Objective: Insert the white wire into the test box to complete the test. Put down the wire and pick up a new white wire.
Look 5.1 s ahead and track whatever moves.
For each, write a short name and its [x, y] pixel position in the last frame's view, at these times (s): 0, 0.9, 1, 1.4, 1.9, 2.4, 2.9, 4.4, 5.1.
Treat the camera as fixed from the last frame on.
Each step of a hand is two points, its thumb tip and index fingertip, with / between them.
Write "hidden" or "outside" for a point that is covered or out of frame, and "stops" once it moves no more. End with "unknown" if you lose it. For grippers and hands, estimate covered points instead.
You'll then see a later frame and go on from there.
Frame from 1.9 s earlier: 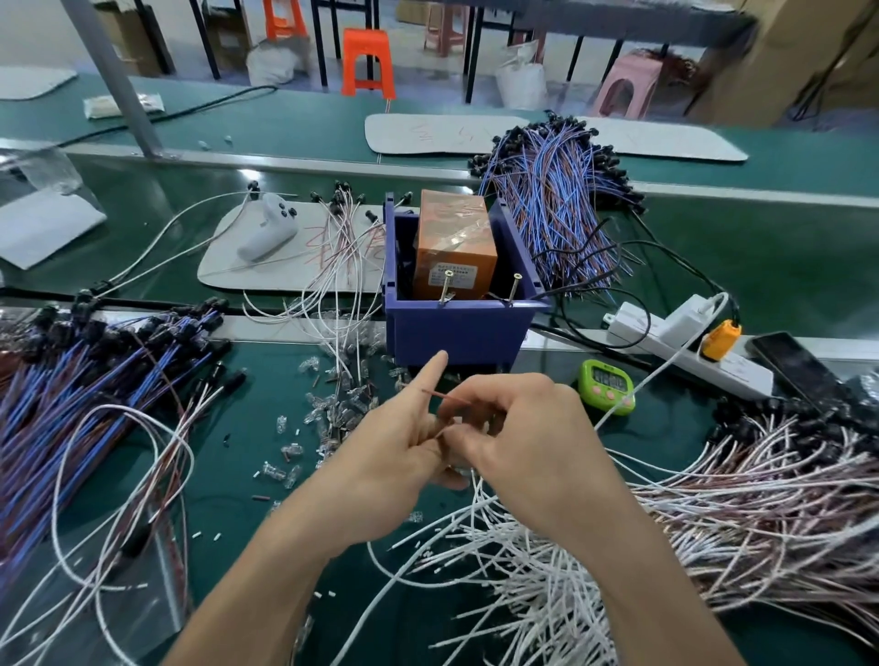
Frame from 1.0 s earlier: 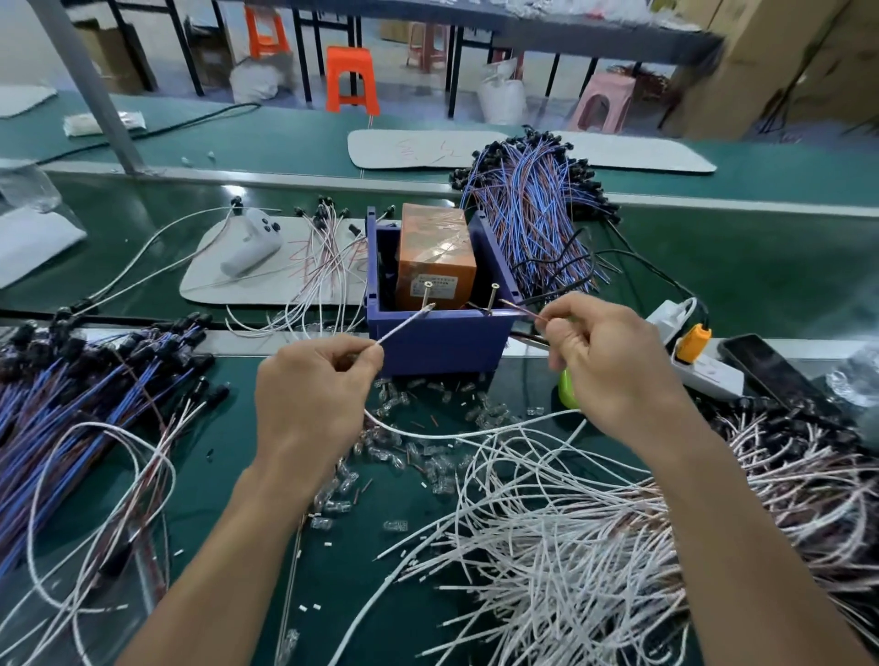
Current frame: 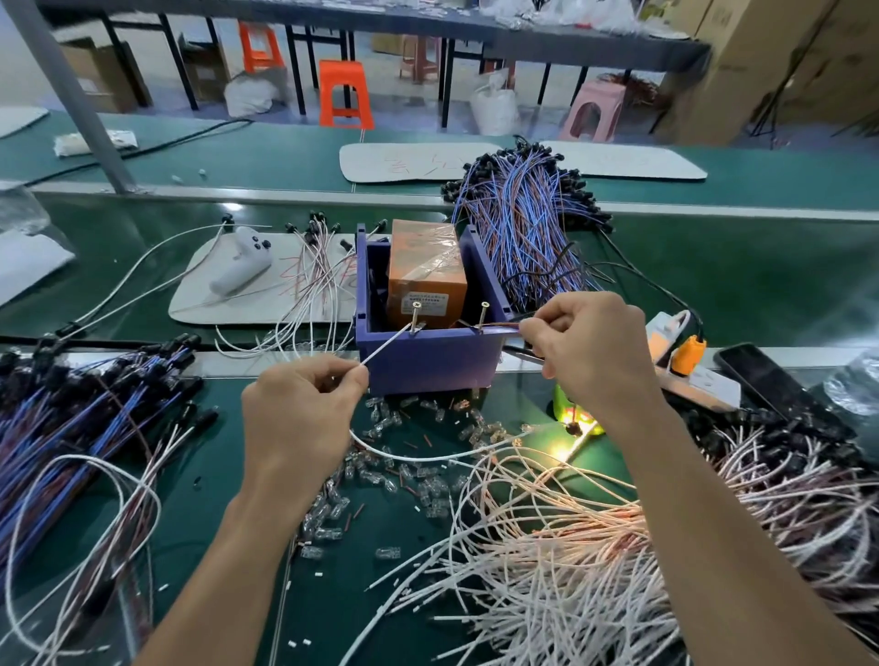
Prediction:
white wire with brown lead and black socket: [467, 453] [412, 465] [410, 464] [524, 476] [715, 513] hidden hidden hidden hidden
white wire with brown lead and black socket: hidden hidden hidden hidden hidden hidden hidden [114, 486] [328, 403]
left hand: [368, 366]/[371, 374] [231, 441]/[224, 443] [335, 445]/[329, 427] [468, 466]/[494, 475] [594, 524]/[623, 534] [659, 567]/[627, 456] [576, 493]/[590, 478] [85, 536]/[62, 500] [317, 414]/[323, 389]
right hand: [523, 320]/[530, 336] [465, 463]/[443, 465] [460, 459]/[438, 461] [566, 479]/[550, 481] [859, 478]/[814, 469] [657, 489]/[622, 469] [606, 483]/[589, 500] [247, 425]/[210, 431] [448, 390]/[417, 398]

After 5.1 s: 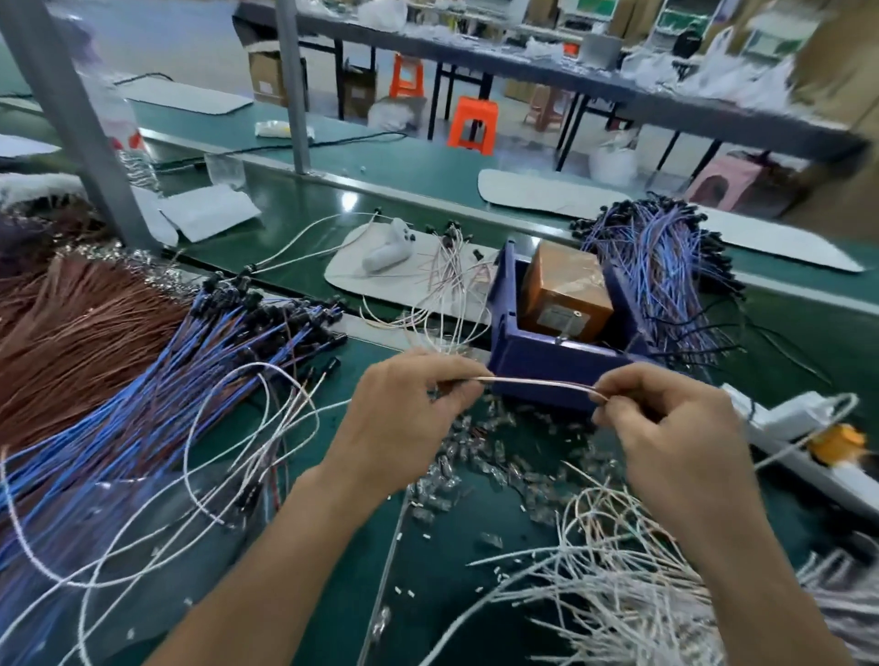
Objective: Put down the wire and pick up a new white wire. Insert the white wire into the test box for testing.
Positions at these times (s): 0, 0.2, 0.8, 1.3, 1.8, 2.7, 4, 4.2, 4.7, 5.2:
white wire with brown lead and black socket: [492, 379] [531, 394] [564, 449] [567, 454] [581, 443] [584, 422] [607, 426] [598, 431] [566, 451] [563, 444]
left hand: [477, 386]/[490, 365] [507, 398]/[529, 379] [541, 434]/[542, 431] [546, 447]/[546, 445] [512, 439]/[525, 430] [437, 387]/[432, 373] [481, 409]/[475, 438] [509, 403]/[516, 430] [481, 399]/[505, 423] [446, 394]/[458, 379]
right hand: [607, 399]/[585, 395] [684, 452]/[674, 454] [585, 462]/[582, 471] [590, 458]/[587, 475] [650, 460]/[649, 491] [668, 453]/[665, 487] [670, 450]/[658, 473] [648, 451]/[639, 466] [607, 476]/[610, 480] [607, 471]/[615, 467]

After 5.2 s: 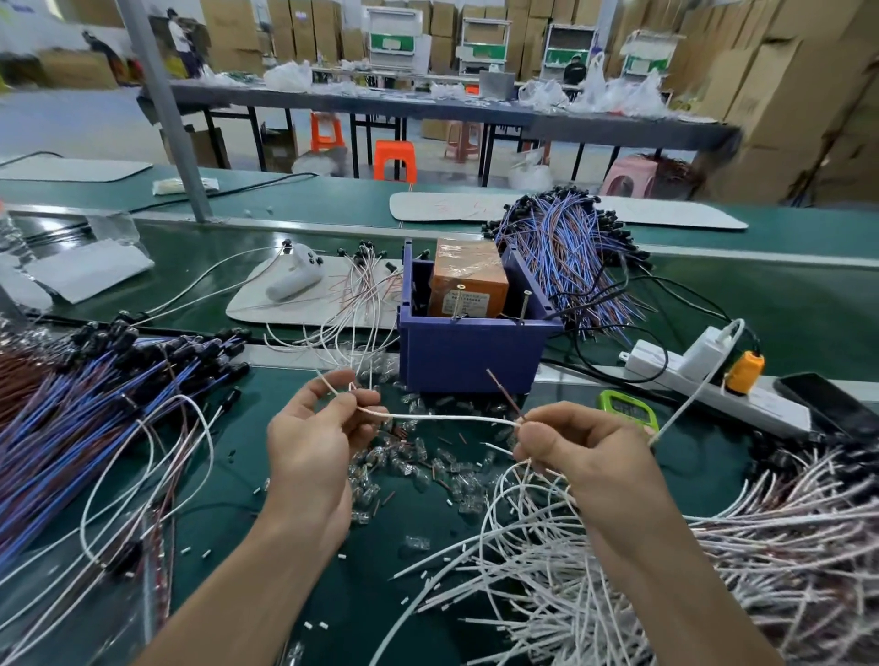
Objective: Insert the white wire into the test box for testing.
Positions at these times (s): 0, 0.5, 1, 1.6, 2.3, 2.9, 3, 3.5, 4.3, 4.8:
white wire with brown lead and black socket: [467, 419] [469, 506] [523, 410] [520, 407] [514, 414] [516, 418] [518, 421] [500, 402] [494, 368] [582, 406]
left hand: [346, 397]/[354, 377] [417, 365]/[420, 370] [421, 321]/[421, 332] [405, 312]/[407, 322] [406, 311]/[408, 322] [404, 308]/[407, 321] [406, 311]/[409, 322] [359, 281]/[359, 277] [493, 368]/[497, 372] [521, 388]/[520, 418]
right hand: [511, 435]/[513, 426] [554, 364]/[550, 361] [601, 296]/[593, 285] [606, 303]/[609, 290] [577, 313]/[589, 320] [561, 315]/[570, 325] [564, 316]/[573, 327] [522, 367]/[531, 369] [498, 370]/[488, 364] [646, 421]/[637, 416]

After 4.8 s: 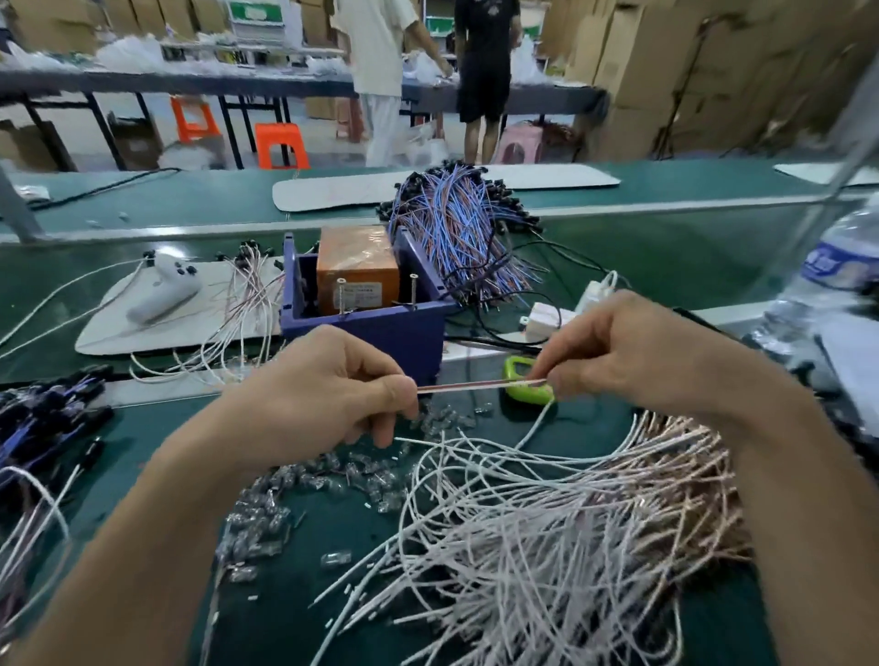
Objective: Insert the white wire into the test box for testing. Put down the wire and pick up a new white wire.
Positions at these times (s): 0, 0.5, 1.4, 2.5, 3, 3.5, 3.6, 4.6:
white wire with brown lead and black socket: [481, 386] [646, 454] hidden hidden hidden hidden hidden hidden
white wire with brown lead and black socket: hidden hidden hidden [76, 491] [264, 410] [331, 414] [331, 419] [341, 421]
left hand: [418, 380]/[420, 411] [539, 474]/[556, 476] [185, 435]/[190, 457] [60, 528]/[72, 499] [280, 420]/[286, 388] [316, 431]/[316, 423] [322, 435]/[323, 426] [223, 411]/[207, 397]
right hand: [543, 386]/[531, 385] [731, 420]/[711, 412] [274, 431]/[235, 456] [238, 365]/[218, 387] [436, 356]/[424, 352] [517, 389]/[491, 386] [495, 413]/[467, 413] [381, 437]/[361, 434]

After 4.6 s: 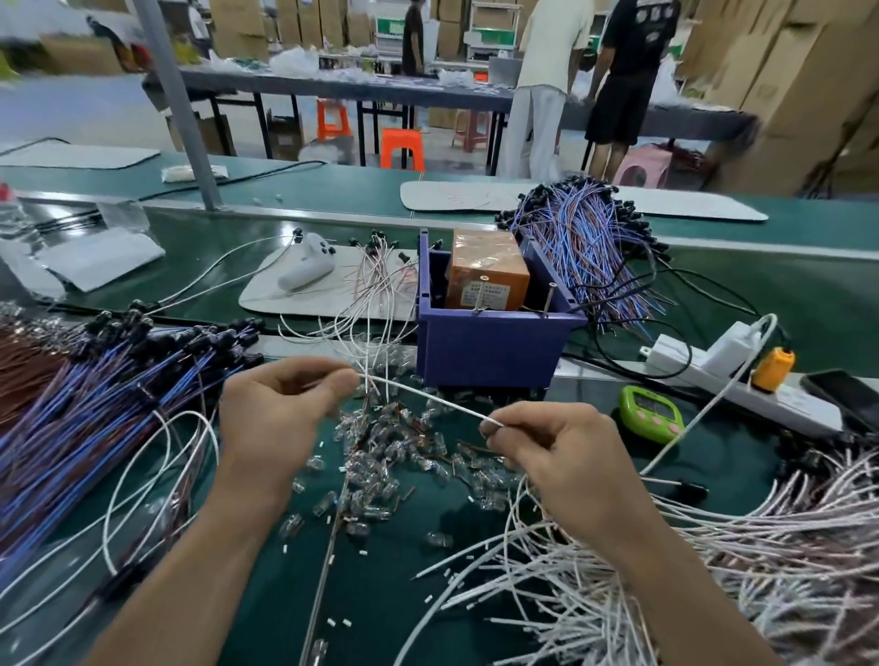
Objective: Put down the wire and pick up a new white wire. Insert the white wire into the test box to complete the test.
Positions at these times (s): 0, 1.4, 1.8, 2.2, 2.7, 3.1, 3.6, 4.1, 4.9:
white wire with brown lead and black socket: [460, 408] [477, 479] [485, 499] [491, 499] [486, 507] [495, 511] [499, 476] [506, 441] [547, 383]
left hand: [361, 376]/[351, 361] [391, 387]/[402, 432] [414, 409]/[436, 412] [418, 418]/[438, 422] [436, 425]/[449, 409] [444, 423]/[454, 435] [411, 420]/[426, 433] [369, 390]/[374, 385] [453, 298]/[462, 313]
right hand: [493, 433]/[478, 425] [511, 439]/[516, 457] [508, 444]/[517, 451] [525, 436]/[519, 447] [523, 413]/[521, 435] [513, 421]/[513, 436] [552, 402]/[551, 418] [553, 402]/[538, 411] [608, 312]/[605, 321]

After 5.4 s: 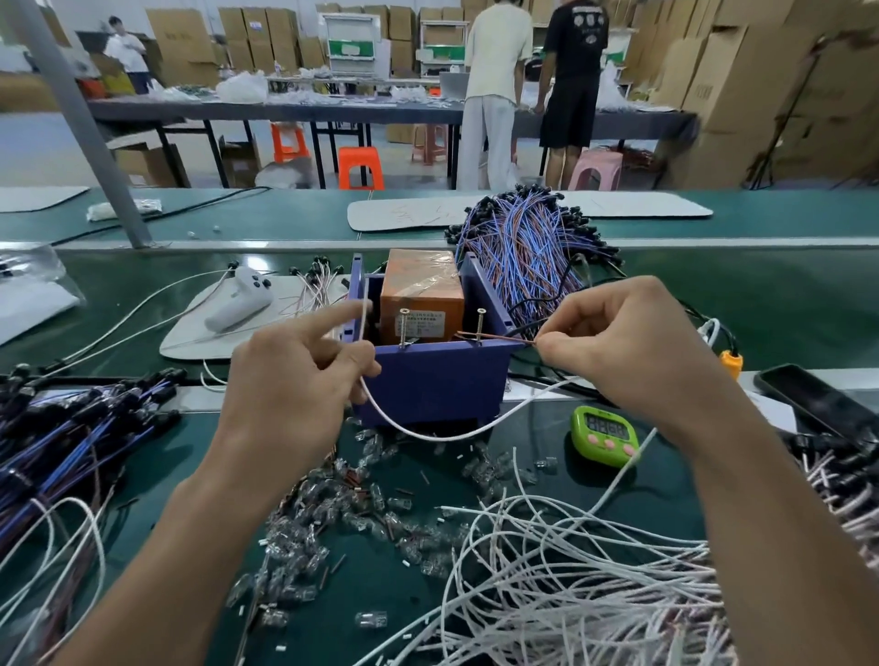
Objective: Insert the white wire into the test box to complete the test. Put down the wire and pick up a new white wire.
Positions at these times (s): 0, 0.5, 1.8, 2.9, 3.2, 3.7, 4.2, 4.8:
white wire with brown lead and black socket: [483, 428] [479, 436] [463, 422] [576, 496] [679, 556] hidden hidden hidden
left hand: [367, 340]/[376, 305] [377, 368]/[376, 381] [284, 313]/[286, 330] [558, 492]/[583, 496] [616, 589]/[652, 595] [593, 557]/[605, 551] [437, 428]/[449, 438] [69, 505]/[92, 492]
right hand: [536, 345]/[539, 357] [522, 344]/[533, 356] [506, 404]/[518, 423] [599, 473]/[575, 491] [734, 530]/[703, 539] [750, 535]/[694, 515] [466, 436]/[432, 437] [186, 474]/[138, 480]

